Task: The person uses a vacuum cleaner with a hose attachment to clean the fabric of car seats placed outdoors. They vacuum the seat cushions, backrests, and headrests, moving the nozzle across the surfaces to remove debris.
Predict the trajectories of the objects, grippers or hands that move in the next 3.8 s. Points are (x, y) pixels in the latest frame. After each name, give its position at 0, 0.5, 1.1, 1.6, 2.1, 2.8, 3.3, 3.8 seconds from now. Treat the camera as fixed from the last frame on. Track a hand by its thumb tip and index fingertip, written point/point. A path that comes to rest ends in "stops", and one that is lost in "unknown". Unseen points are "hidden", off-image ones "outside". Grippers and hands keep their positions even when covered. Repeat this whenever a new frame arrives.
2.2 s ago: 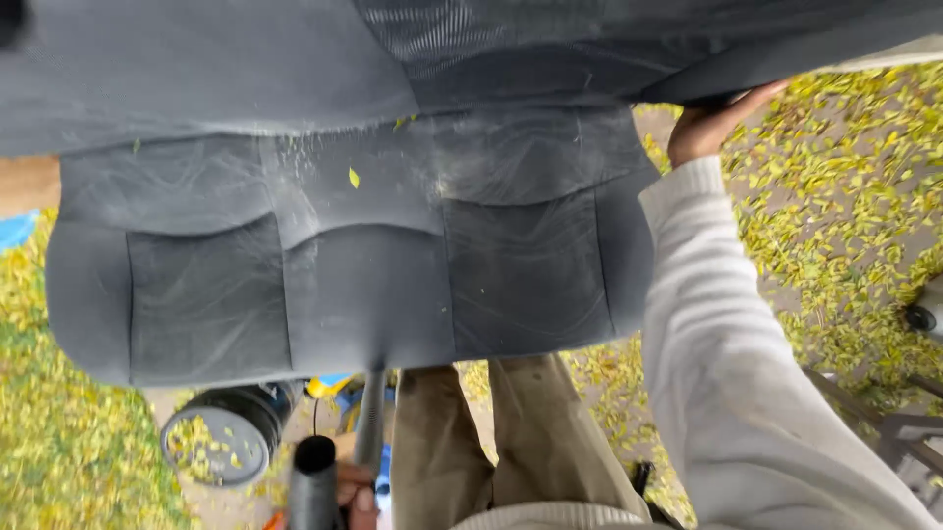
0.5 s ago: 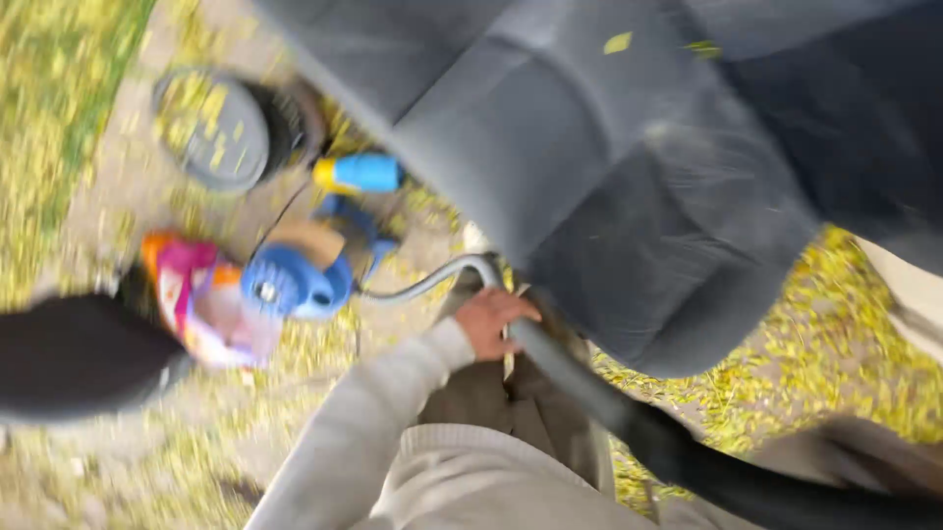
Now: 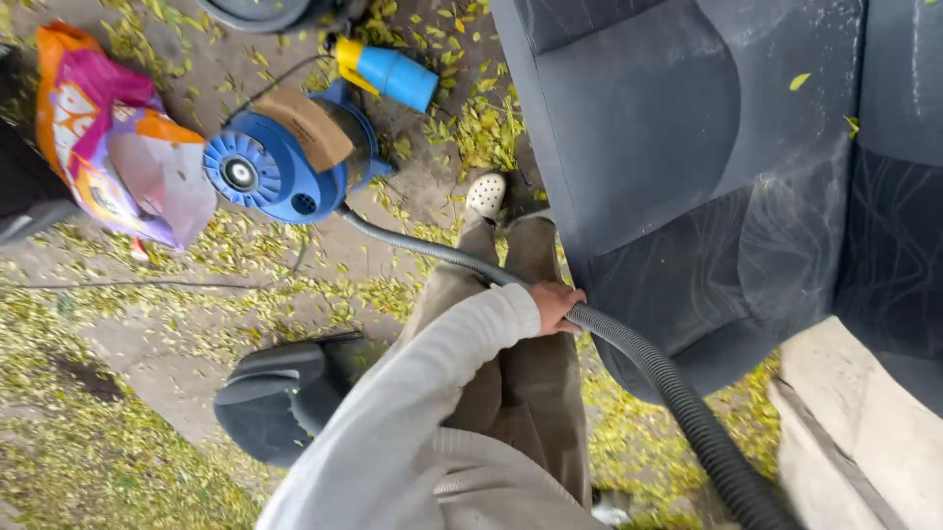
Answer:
gray vacuum hose with black nozzle: (611, 331) (612, 264) outside hidden hidden hidden outside outside
left hand: (578, 329)/(580, 300) (599, 202)/(628, 173) unknown

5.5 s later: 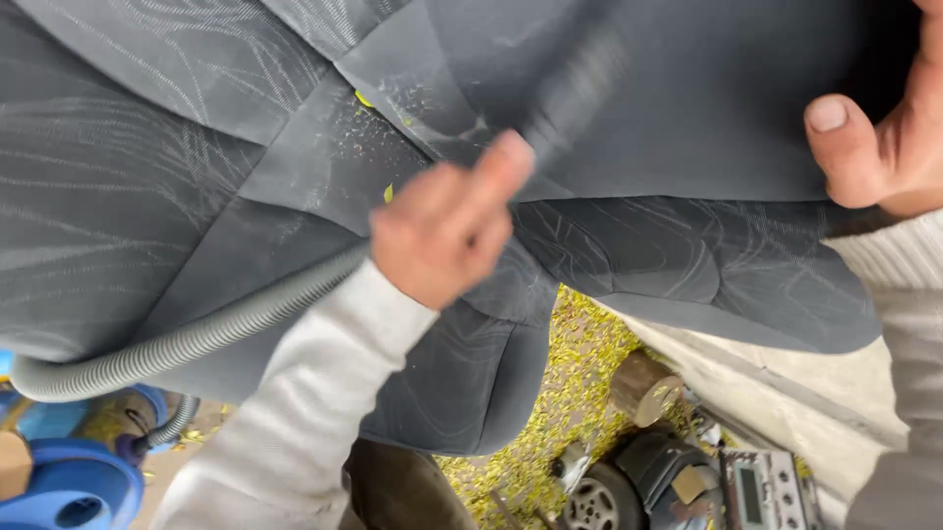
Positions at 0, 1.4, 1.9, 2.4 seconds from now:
gray vacuum hose with black nozzle: (548, 125) (519, 137) (463, 149) (400, 170)
left hand: (482, 191)/(495, 140) (501, 195)/(447, 145) (477, 177)/(416, 146) (439, 198)/(392, 167)

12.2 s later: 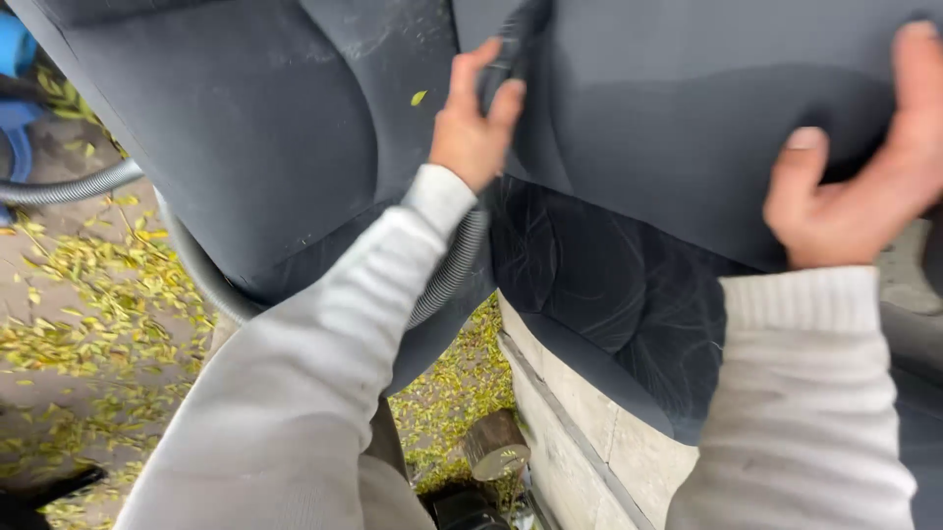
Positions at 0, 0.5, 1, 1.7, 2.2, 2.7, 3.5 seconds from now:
gray vacuum hose with black nozzle: (498, 71) (587, 55) (526, 50) (515, 72) (588, 112) (544, 87) (525, 116)
left hand: (565, 104)/(547, 49) (557, 67)/(531, 8) (559, 65)/(529, 14) (558, 72)/(527, 26) (583, 114)/(555, 58) (538, 94)/(508, 55) (579, 146)/(549, 90)

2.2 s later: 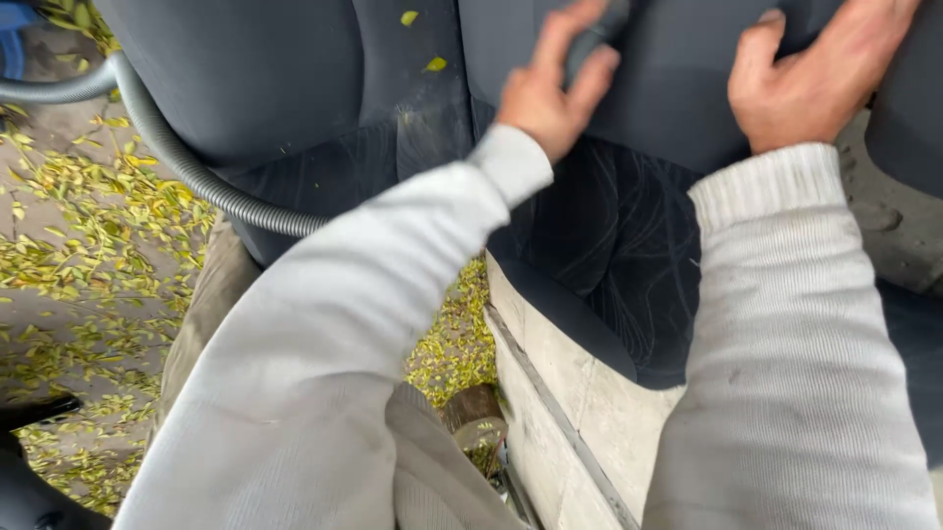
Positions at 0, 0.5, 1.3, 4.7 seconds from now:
gray vacuum hose with black nozzle: (592, 40) (551, 29) (532, 48) (609, 165)
left hand: (588, 42)/outside (546, 34)/outside (583, 77)/(556, 23) (637, 196)/(622, 148)
right hand: (774, 46)/outside (780, 38)/outside (803, 34)/outside unknown

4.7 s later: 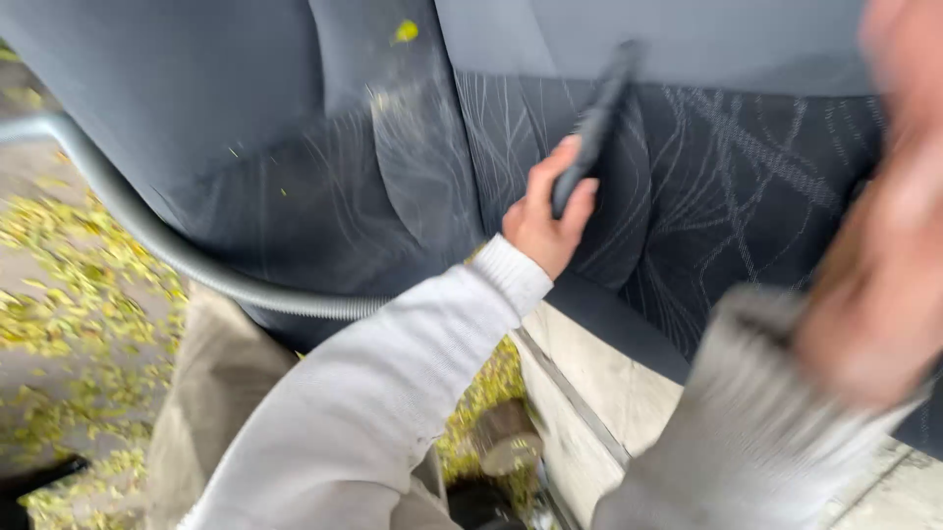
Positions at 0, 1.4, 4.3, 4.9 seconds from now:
gray vacuum hose with black nozzle: (586, 147) hidden hidden outside
left hand: (623, 179)/(599, 125) (939, 35)/outside outside outside

